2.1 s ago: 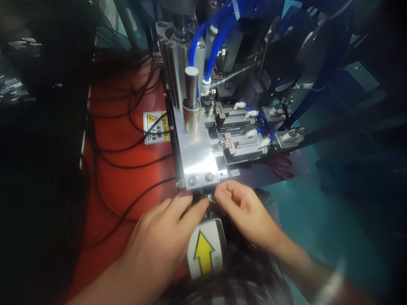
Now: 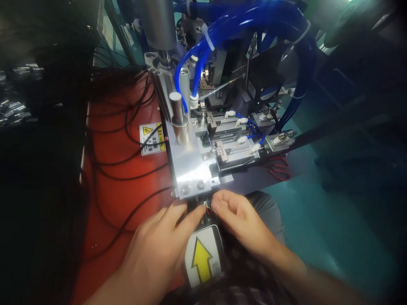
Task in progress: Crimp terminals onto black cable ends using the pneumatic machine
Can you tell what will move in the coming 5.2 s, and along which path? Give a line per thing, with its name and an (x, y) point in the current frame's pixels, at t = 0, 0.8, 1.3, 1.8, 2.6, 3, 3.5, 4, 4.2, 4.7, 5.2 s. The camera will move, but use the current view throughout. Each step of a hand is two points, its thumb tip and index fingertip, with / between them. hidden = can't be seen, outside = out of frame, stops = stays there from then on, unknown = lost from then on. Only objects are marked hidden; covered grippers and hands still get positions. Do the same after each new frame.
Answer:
right hand: (210, 200)/(218, 214) (213, 201)/(214, 211) (216, 201)/(217, 210) (216, 201)/(216, 209) (212, 206)/(216, 214) (216, 206)/(217, 213) (214, 209)/(216, 217) (212, 206)/(215, 220) (210, 206)/(213, 218) (215, 210)/(216, 218) (216, 206)/(217, 215)

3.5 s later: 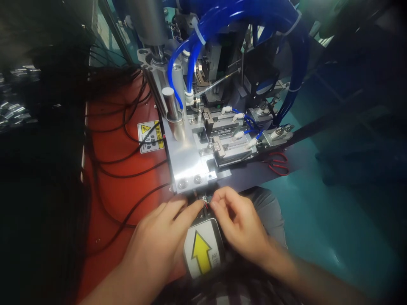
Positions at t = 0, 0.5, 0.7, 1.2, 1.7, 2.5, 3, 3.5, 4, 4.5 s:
right hand: (213, 204)/(215, 211) (210, 200)/(214, 214) (208, 200)/(212, 212) (214, 204)/(214, 212) (214, 201)/(215, 209) (215, 201)/(217, 210) (214, 201)/(215, 209) (213, 202)/(215, 209) (213, 203)/(216, 208) (214, 195)/(213, 198)

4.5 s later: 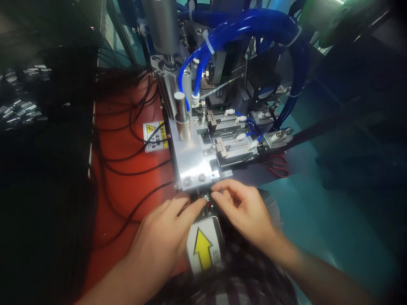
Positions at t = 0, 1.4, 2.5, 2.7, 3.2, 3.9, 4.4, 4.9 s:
black cable with stripped wire ends: (207, 201) (206, 202) (205, 202) (205, 203) (201, 202) (200, 204) (195, 206) (176, 215)
left hand: (186, 217)/(202, 203) (192, 216)/(202, 204) (186, 214)/(201, 204) (187, 214)/(201, 204) (180, 218)/(195, 205) (179, 217)/(194, 206) (178, 216)/(190, 207) (141, 234)/(164, 223)
right hand: (215, 194)/(214, 197) (216, 202)/(217, 209) (213, 193)/(215, 203) (213, 194)/(215, 203) (217, 187)/(217, 204) (217, 188)/(220, 203) (213, 192)/(216, 204) (213, 193)/(216, 204)

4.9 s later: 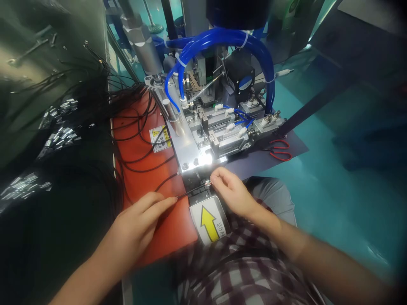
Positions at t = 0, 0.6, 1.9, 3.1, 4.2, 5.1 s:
black cable with stripped wire ends: (183, 197) (184, 196) (182, 197) (181, 197) (173, 174) (157, 174)
left hand: (158, 212)/(174, 204) (159, 209)/(175, 200) (160, 210)/(173, 201) (158, 212)/(173, 200) (163, 182)/(167, 181) (99, 212)/(95, 199)
right hand: (212, 177)/(216, 186) (207, 184)/(211, 183) (222, 177)/(229, 187) (218, 177)/(224, 187) (245, 215)/(251, 227) unknown

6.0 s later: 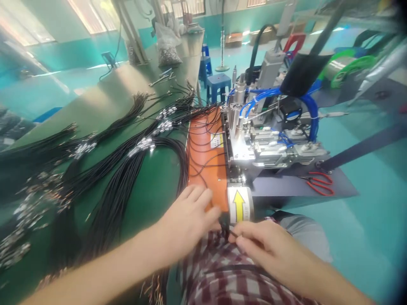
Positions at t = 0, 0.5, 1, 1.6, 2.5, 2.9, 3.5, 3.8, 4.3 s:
black cable with stripped wire ends: (225, 226) (242, 180) (242, 179) (241, 183) (241, 182) (244, 182) (243, 182) (240, 177) (241, 179)
left hand: (217, 227)/(212, 220) (245, 182)/(243, 186) (244, 178)/(241, 182) (244, 185)/(241, 189) (242, 182)/(239, 180) (247, 179)/(240, 184) (245, 180)/(241, 187) (243, 178)/(236, 186) (243, 179)/(237, 187)
right hand: (239, 237)/(244, 253) (261, 186)/(257, 185) (247, 179)/(247, 185) (246, 184)/(246, 183) (249, 184)/(247, 185) (250, 184)/(249, 188) (251, 187)/(249, 186) (249, 181)/(241, 173) (251, 185)/(244, 178)

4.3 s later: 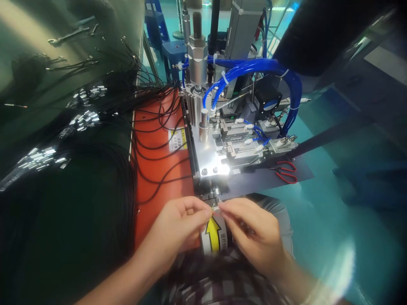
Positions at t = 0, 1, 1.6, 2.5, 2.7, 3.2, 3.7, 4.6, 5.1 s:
black cable with stripped wire ends: (214, 208) (216, 213) (217, 216) (216, 218) (216, 216) (215, 212) (217, 216) (219, 204) (218, 205)
left hand: (217, 210)/(209, 220) (220, 216)/(214, 224) (221, 222)/(216, 225) (218, 220)/(213, 232) (219, 217)/(212, 228) (218, 213)/(211, 222) (222, 219)/(213, 228) (222, 206)/(218, 214) (219, 204)/(214, 213)
right hand: (228, 214)/(218, 209) (219, 215)/(222, 222) (218, 217)/(223, 221) (222, 211)/(220, 216) (217, 216)/(218, 220) (215, 214)/(220, 219) (221, 207)/(225, 222) (224, 198)/(224, 209) (220, 202)/(223, 212)

